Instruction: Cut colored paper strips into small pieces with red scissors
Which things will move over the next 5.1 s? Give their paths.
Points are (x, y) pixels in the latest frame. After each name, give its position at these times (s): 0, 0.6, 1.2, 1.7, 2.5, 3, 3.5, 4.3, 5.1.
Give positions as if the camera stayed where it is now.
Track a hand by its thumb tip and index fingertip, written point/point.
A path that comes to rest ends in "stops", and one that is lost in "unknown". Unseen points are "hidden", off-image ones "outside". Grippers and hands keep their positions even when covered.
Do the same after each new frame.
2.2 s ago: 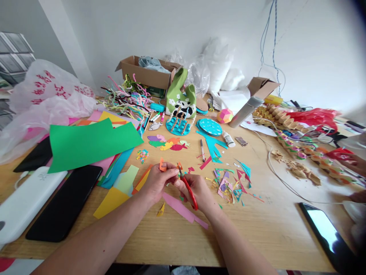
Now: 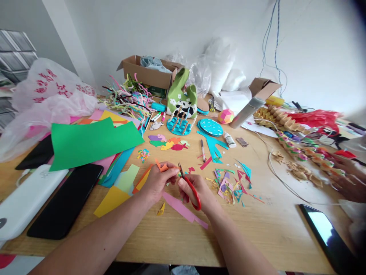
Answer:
red scissors: (189, 186) (190, 186) (188, 187) (188, 187) (188, 187) (189, 186) (217, 168) (209, 170) (196, 183)
small orange paper piece: (165, 167) (177, 171) (173, 163) (174, 162) (175, 164) (176, 164) (178, 165) (180, 168) (181, 165)
left hand: (180, 170)/(176, 175) (171, 156)/(179, 171) (179, 170)/(177, 173) (178, 168)/(176, 172) (180, 171)/(176, 174) (178, 169)/(175, 173) (179, 169)/(178, 172) (180, 171)/(179, 176) (179, 168)/(177, 171)
right hand: (174, 183)/(182, 194) (174, 182)/(183, 192) (173, 184)/(181, 191) (173, 184)/(183, 193) (174, 184)/(181, 193) (174, 185)/(183, 194) (232, 154)/(209, 163) (194, 166)/(194, 174) (183, 175)/(185, 188)

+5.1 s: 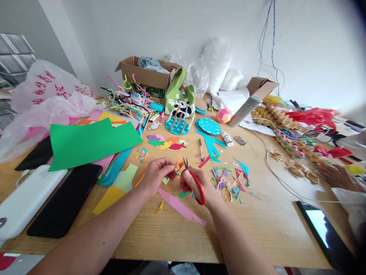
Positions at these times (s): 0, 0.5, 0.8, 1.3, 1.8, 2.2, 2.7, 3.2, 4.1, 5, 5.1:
red scissors: (193, 181) (187, 185) stops
right hand: (180, 173)/(182, 186) (171, 181)/(180, 193) (171, 180)/(180, 192) (170, 181)/(180, 190) stops

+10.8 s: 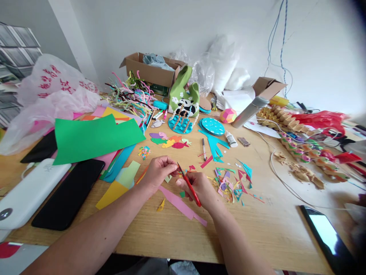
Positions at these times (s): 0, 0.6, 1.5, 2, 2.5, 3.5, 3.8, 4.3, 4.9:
red scissors: (188, 184) (200, 174) (195, 180) (188, 183) (189, 184) (191, 180) (200, 174) (199, 174) (196, 175)
left hand: (179, 166)/(177, 168) (183, 168)/(182, 170) (181, 167)/(181, 169) (180, 167)/(178, 168) (180, 168)/(178, 168) (180, 167)/(179, 168) (183, 170)/(182, 172) stops
right hand: (173, 182)/(186, 190) (185, 169)/(190, 172) (180, 173)/(185, 181) (173, 180)/(183, 190) (173, 180)/(183, 190) (176, 177)/(185, 185) (184, 170)/(189, 171) (184, 170)/(190, 172) (179, 172)/(188, 174)

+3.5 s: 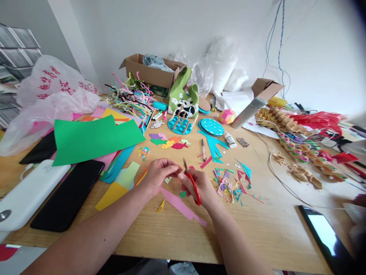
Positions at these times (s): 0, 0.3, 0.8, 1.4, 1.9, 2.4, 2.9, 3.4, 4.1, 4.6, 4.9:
red scissors: (191, 181) (200, 175) (199, 175) (195, 176) (189, 184) (190, 185) (189, 185) (199, 174) stops
left hand: (180, 168)/(179, 169) (183, 171)/(182, 173) (183, 172)/(184, 175) (183, 173)/(182, 174) (180, 170)/(179, 170) (180, 169)/(177, 169) (179, 169)/(177, 170) (182, 172)/(181, 173) (183, 178)/(184, 179) (182, 175)/(181, 179) (183, 179)/(182, 180)
right hand: (176, 178)/(185, 185) (184, 170)/(189, 172) (184, 171)/(189, 172) (178, 173)/(187, 175) (173, 181)/(183, 192) (174, 183)/(185, 192) (175, 184)/(186, 192) (183, 173)/(187, 174) stops

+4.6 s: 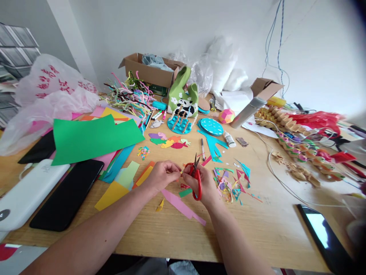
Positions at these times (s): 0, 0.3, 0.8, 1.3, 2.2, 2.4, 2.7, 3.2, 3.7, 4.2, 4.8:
red scissors: (196, 174) (196, 174) (188, 181) (186, 182) (187, 182) (187, 182) (187, 183) (187, 183) (187, 182) (218, 166) (190, 180)
small orange paper piece: (181, 173) (182, 175) (179, 167) (177, 167) (177, 167) (177, 167) (177, 167) (177, 167) (177, 167) (176, 167) hidden
left hand: (181, 175)/(181, 178) (182, 178)/(182, 179) (179, 167)/(177, 168) (178, 167)/(176, 169) (178, 167)/(176, 168) (179, 167)/(177, 168) (178, 167)/(176, 168) (178, 168)/(176, 168) (178, 168)/(176, 168) (175, 173)/(176, 175) (173, 176)/(178, 180)
right hand: (183, 177)/(187, 175) (182, 174)/(187, 174) (174, 177)/(180, 185) (173, 179)/(182, 189) (172, 181)/(183, 189) (172, 180)/(184, 188) (173, 180)/(184, 188) (173, 181)/(183, 189) (172, 181)/(184, 189) (210, 155)/(207, 173) (192, 175)/(188, 176)

